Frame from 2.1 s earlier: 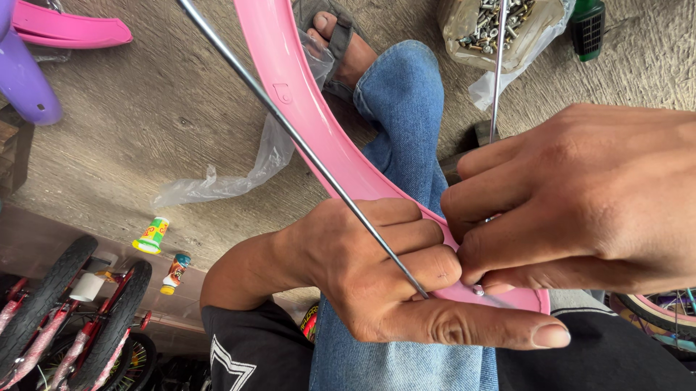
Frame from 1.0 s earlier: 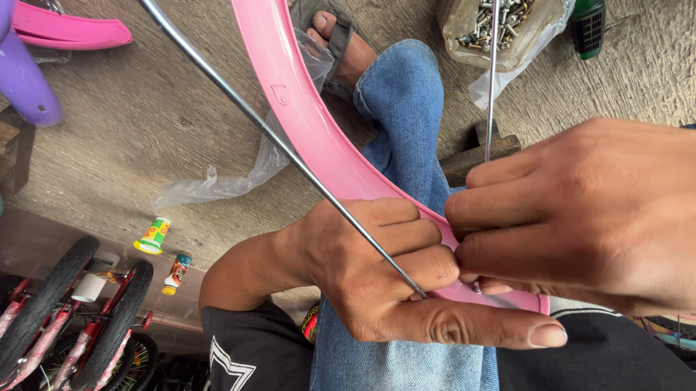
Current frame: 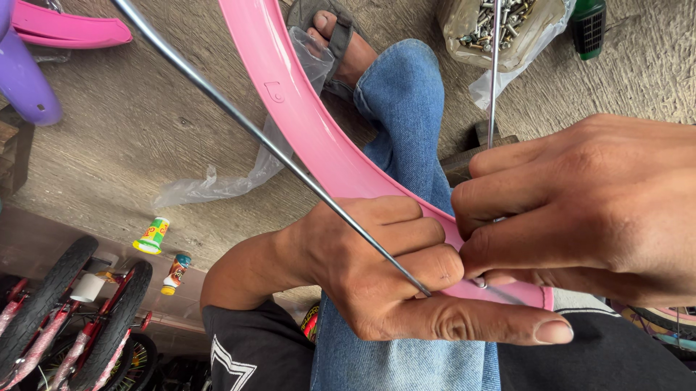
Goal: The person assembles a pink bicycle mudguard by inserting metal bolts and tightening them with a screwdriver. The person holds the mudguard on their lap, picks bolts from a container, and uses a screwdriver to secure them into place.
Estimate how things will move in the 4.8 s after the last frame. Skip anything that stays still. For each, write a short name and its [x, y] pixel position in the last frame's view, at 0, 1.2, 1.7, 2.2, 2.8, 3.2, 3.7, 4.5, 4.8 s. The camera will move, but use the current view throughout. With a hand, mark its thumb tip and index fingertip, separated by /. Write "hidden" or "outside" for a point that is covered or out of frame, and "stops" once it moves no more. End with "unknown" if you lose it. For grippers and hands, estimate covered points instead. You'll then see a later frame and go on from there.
pink mudguard with metal stay: [324, 152] [326, 152] [329, 151] [332, 154] [323, 148] [324, 149] [326, 149] [332, 148] [339, 148]
small silver nut: hidden [479, 276] hidden hidden hidden hidden hidden [485, 276] [498, 281]
left hand: [463, 269]/[540, 332] [468, 269]/[543, 331] [465, 269]/[543, 335] [465, 278]/[542, 329] [444, 265]/[534, 340] [448, 269]/[537, 341] [456, 281]/[539, 342] [445, 273]/[530, 350] [456, 277]/[529, 365]
right hand: [514, 293]/[472, 274] [518, 290]/[477, 266] [511, 294]/[480, 279] [518, 298]/[475, 276] [524, 299]/[466, 269] [531, 307]/[468, 273] [516, 301]/[488, 275] [516, 294]/[487, 275] [530, 302]/[508, 273]

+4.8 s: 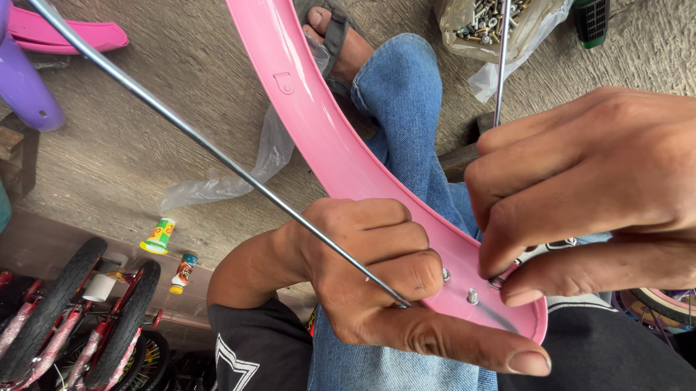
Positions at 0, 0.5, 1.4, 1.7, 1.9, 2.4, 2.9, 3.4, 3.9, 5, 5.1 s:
pink mudguard with metal stay: [332, 149] [332, 147] [342, 153] [338, 157] [296, 154] [289, 144] [293, 145] [294, 142] [293, 142] [297, 137] [301, 136]
small silver nut: [496, 282] [497, 289] [514, 277] [535, 260] hidden hidden hidden hidden hidden hidden hidden
left hand: [454, 278]/[526, 370] [442, 289]/[500, 371] [446, 270]/[510, 343] [456, 265]/[517, 330] [467, 221]/[504, 206] [430, 114]/[445, 45] [437, 112]/[448, 46] [436, 114]/[448, 45] [440, 112]/[450, 44] [445, 98]/[457, 27] [445, 97]/[457, 27]
right hand: [529, 304]/[506, 275] [524, 308]/[516, 282] [534, 283]/[525, 273] [553, 243]/[544, 233] [571, 87]/[569, 73] [545, 41]/[547, 33] [542, 47]/[543, 37] [534, 35]/[534, 20] [535, 43]/[530, 32] [496, 53]/[506, 46] [491, 48]/[499, 40]

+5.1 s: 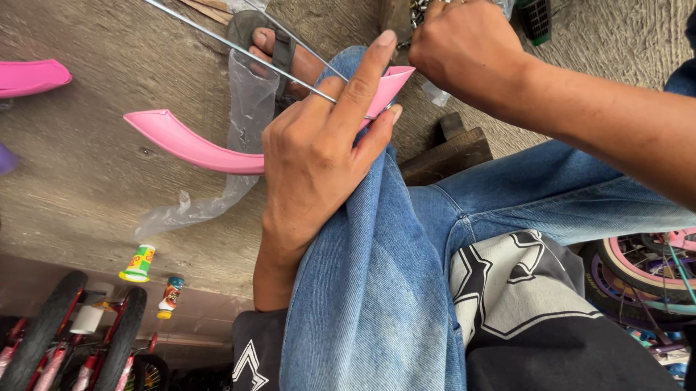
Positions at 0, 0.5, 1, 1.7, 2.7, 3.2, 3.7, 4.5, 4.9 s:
pink mudguard with metal stay: [248, 164] [246, 163] [249, 162] [284, 148] [335, 165] [325, 163] [330, 169] [320, 171] [320, 171]
small silver nut: hidden hidden hidden [504, 133] [447, 258] [418, 321] [424, 319] [433, 317] [435, 317]
left hand: [393, 109]/[387, 44] [393, 109]/[384, 50] [394, 111]/[383, 51] [422, 228]/[479, 282] [405, 287]/[443, 378] [427, 340]/outside [430, 323]/outside [409, 263]/outside [414, 260]/[399, 273]
right hand: [443, 48]/[450, 40] [449, 43]/[453, 34] [446, 36]/[454, 30] [510, 145]/[512, 128] [462, 351]/[434, 323] [451, 336]/[415, 313] [460, 337]/[419, 313] [469, 336]/[426, 313] [466, 327]/[425, 317]

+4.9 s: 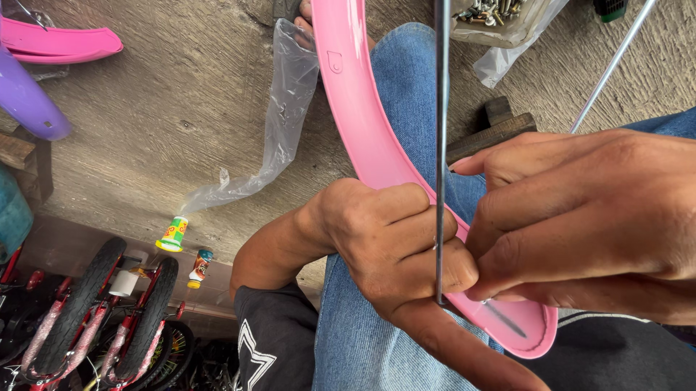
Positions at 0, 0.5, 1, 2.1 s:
left hand: [463, 240]/[448, 252] [460, 246]/outside [458, 242]/[440, 257] [449, 245]/outside

